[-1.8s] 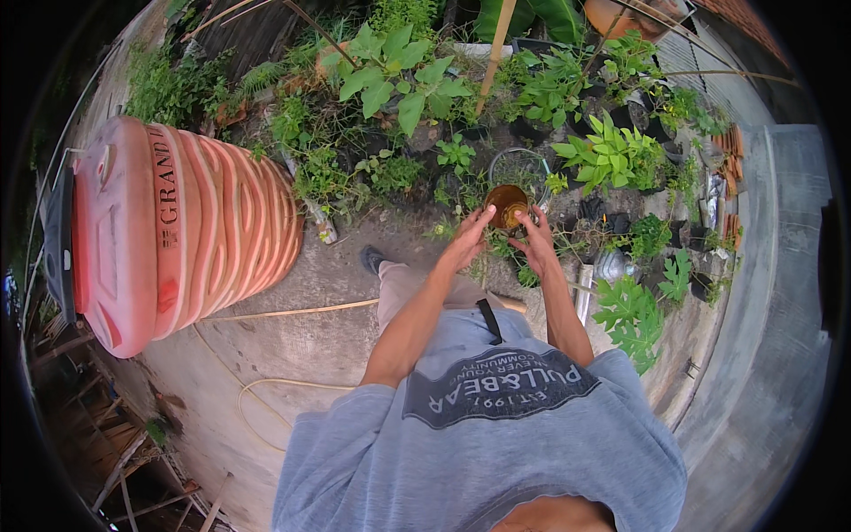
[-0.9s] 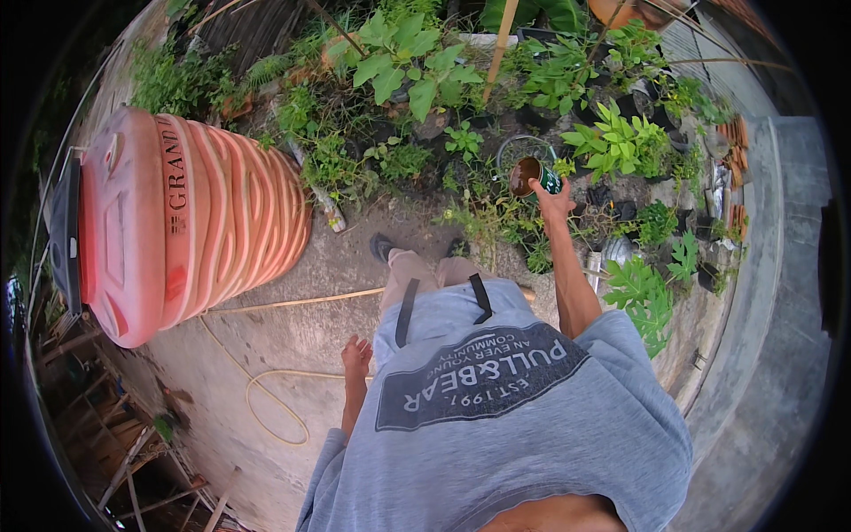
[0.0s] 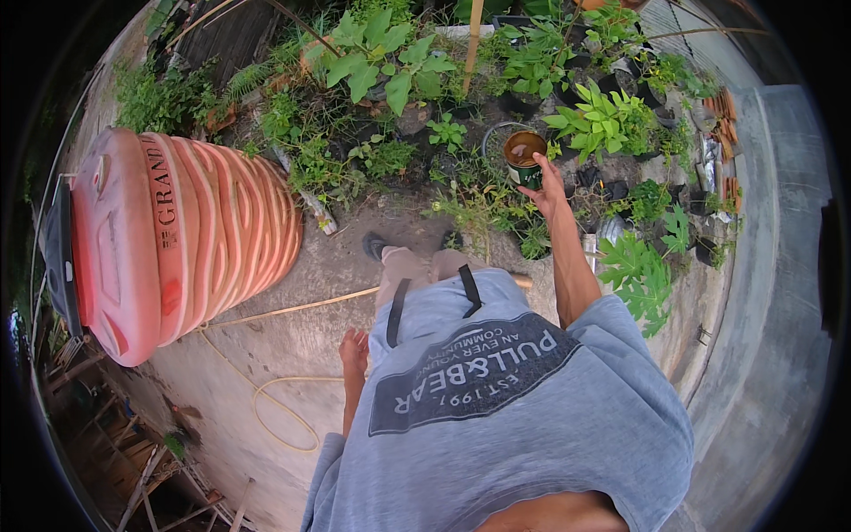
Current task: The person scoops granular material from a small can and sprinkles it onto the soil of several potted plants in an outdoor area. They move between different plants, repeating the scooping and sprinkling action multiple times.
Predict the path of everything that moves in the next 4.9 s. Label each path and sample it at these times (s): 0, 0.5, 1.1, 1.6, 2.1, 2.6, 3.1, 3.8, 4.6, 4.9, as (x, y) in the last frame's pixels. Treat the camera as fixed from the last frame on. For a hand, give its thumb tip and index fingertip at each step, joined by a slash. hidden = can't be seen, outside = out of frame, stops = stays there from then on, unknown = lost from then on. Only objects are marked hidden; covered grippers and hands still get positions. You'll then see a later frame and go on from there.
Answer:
green tin can: (525, 158) (566, 204) (582, 214) (595, 170) (604, 148) (609, 151) (606, 143) (616, 134) (599, 169) (596, 170)
left hand: (350, 329)/(353, 328) (333, 311)/(335, 310) (343, 306)/(342, 305) (339, 304)/(340, 302) (341, 306)/(341, 307) (343, 299)/(343, 299) stops
right hand: (535, 155)/(547, 164) (576, 204)/(581, 213) (585, 213)/(600, 226) (590, 170)/(621, 184) (600, 147)/(630, 162) (605, 151)/(635, 164) (602, 141)/(634, 152) (610, 132)/(641, 144) (593, 169)/(625, 176) (588, 170)/(622, 173)

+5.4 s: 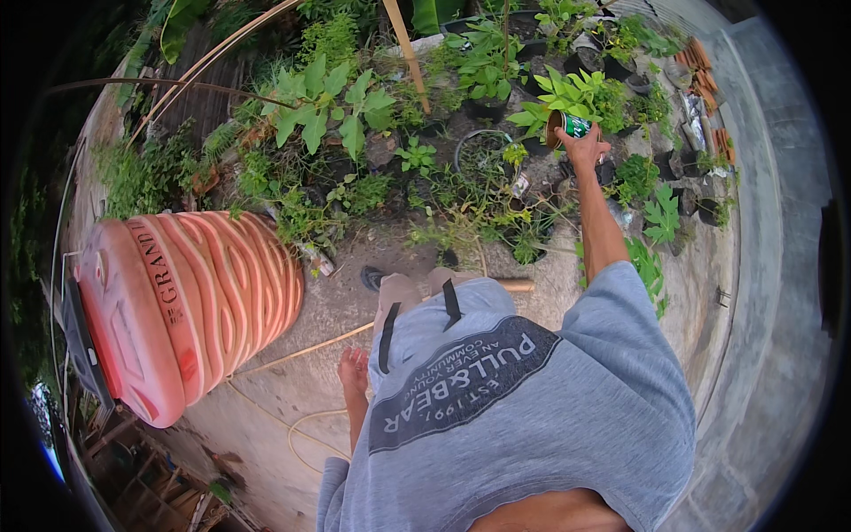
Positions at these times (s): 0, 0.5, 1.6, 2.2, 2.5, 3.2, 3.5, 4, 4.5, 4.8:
green tin can: (568, 128) (561, 106) (590, 125) (579, 133) (520, 175) (376, 289) (317, 326) (279, 375) (211, 435) (207, 379)
left hand: (347, 349)/(349, 347) (349, 356)/(351, 354) (344, 352)/(347, 350) (346, 361)/(349, 358) (351, 379)/(354, 375) (372, 445)/(378, 439) (367, 466)/(372, 458) (371, 466)/(374, 463) (272, 473)/(276, 467) (253, 454)/(258, 451)
right hand: (557, 132)/(597, 124) (551, 108)/(592, 102) (573, 134)/(605, 112) (589, 126)/(596, 138) (537, 178)/(531, 178) (370, 295)/(396, 270) (308, 333)/(326, 302) (271, 380)/(277, 356) (203, 436)/(208, 420) (205, 384)/(202, 367)

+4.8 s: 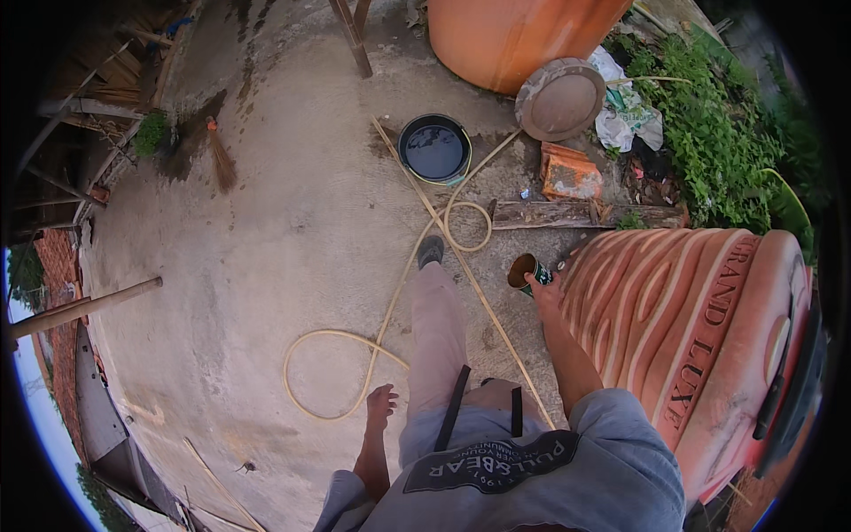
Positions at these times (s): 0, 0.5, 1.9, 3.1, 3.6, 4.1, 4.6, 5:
green tin can: (529, 274) (443, 137) (532, 244) outside outside outside outside outside
left hand: (385, 379)/(390, 380) (361, 257)/(367, 262) (526, 208)/(529, 216) (518, 371)/(513, 368) (635, 485)/(631, 478) (580, 464)/(573, 460) (623, 474)/(619, 471) (654, 461)/(649, 456)
right hand: (526, 274)/(554, 271) (446, 154)/(442, 128) (550, 259)/(564, 249) outside outside outside outside outside

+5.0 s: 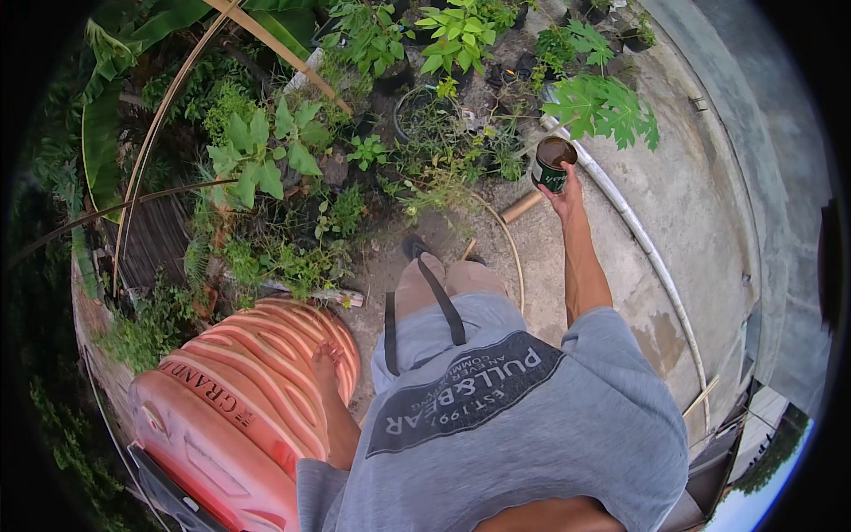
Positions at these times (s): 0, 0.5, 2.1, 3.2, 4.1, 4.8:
green tin can: (553, 162) (537, 163) (549, 175) (578, 187) (579, 183) (577, 178)
left hand: (324, 343)/(329, 340) (371, 360)/(377, 358) (377, 350)/(380, 346) (399, 360)/(402, 356) stops
right hand: (563, 164)/(565, 169) (541, 160)/(556, 168) (559, 175)/(558, 182) (584, 182)/(593, 195) (586, 178)/(593, 191) (582, 172)/(590, 185)

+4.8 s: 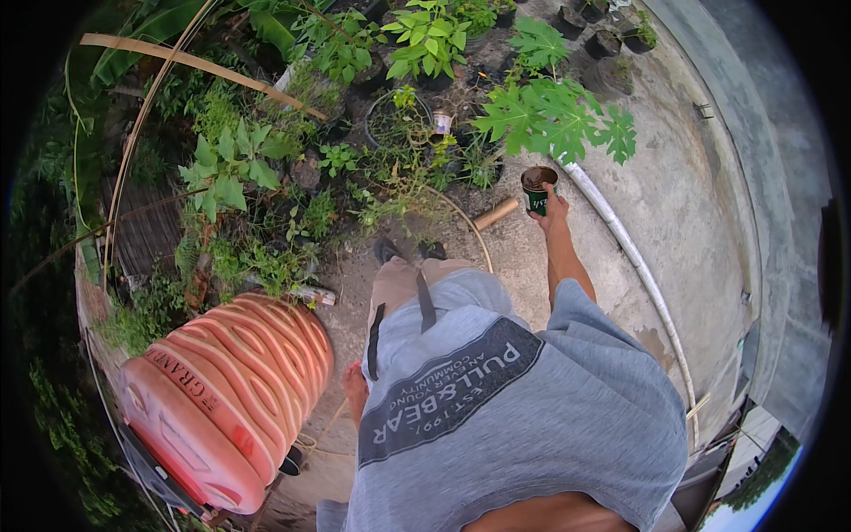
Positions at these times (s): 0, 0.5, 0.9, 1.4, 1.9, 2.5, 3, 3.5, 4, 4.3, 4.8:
green tin can: (540, 189) (529, 198) (469, 180) (412, 156) (458, 176) (377, 162) (309, 139) (314, 141) (310, 144) (317, 151) (298, 152)
left hand: (355, 364)/(358, 362) (363, 365)/(366, 363) (377, 383)/(383, 377) (368, 386)/(371, 381) (370, 375)/(374, 371) (356, 372)/(360, 368) (343, 382)/(349, 379) (332, 381)/(337, 377) (335, 378)/(341, 374) (333, 377)/(340, 373) (356, 378)/(359, 374)
right hand: (544, 184)/(557, 196) (534, 195)/(540, 201) (467, 181)/(492, 171) (416, 152)/(427, 151) (461, 170)/(477, 171) (371, 163)/(403, 145) (299, 137)/(332, 119) (300, 137)/(332, 115) (293, 133)/(322, 130) (300, 145)/(331, 133) (282, 141)/(305, 143)

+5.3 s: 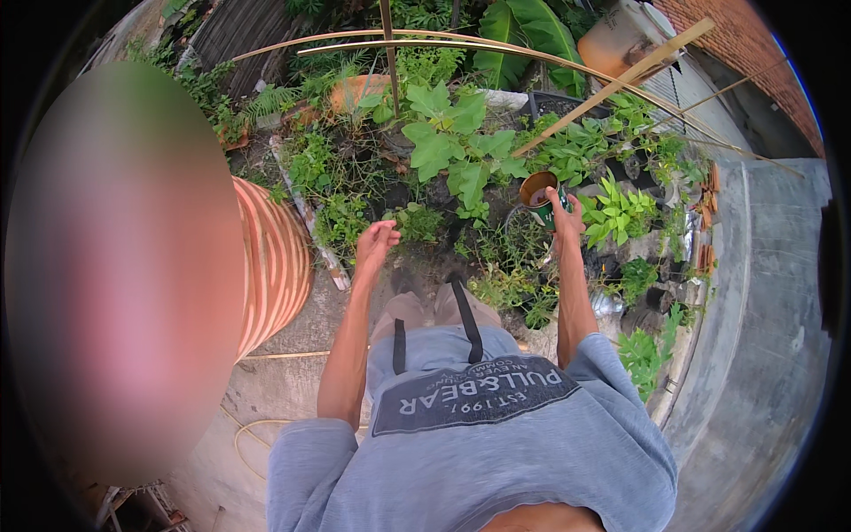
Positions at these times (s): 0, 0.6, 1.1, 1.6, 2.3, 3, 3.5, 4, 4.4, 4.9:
green tin can: (544, 197) (532, 121) (537, 116) (544, 152) (470, 99) (504, 102) (519, 124) (465, 81) (478, 87) (508, 93)
left hand: (388, 222)/(395, 223) (486, 110)/(487, 117) (502, 119)/(510, 124) (510, 139)/(510, 150) (489, 111)/(459, 75) (517, 128)/(504, 85) (526, 151)/(524, 110) (483, 103)/(463, 64) (494, 113)/(479, 71) (515, 120)/(515, 78)
right hand: (549, 192)/(571, 200) (543, 109)/(562, 125) (540, 109)/(566, 122) (547, 142)/(569, 157) (484, 112)/(471, 105) (505, 122)/(491, 111) (520, 144)/(505, 134) (472, 106)/(462, 100) (485, 111)/(476, 105) (506, 107)/(492, 96)

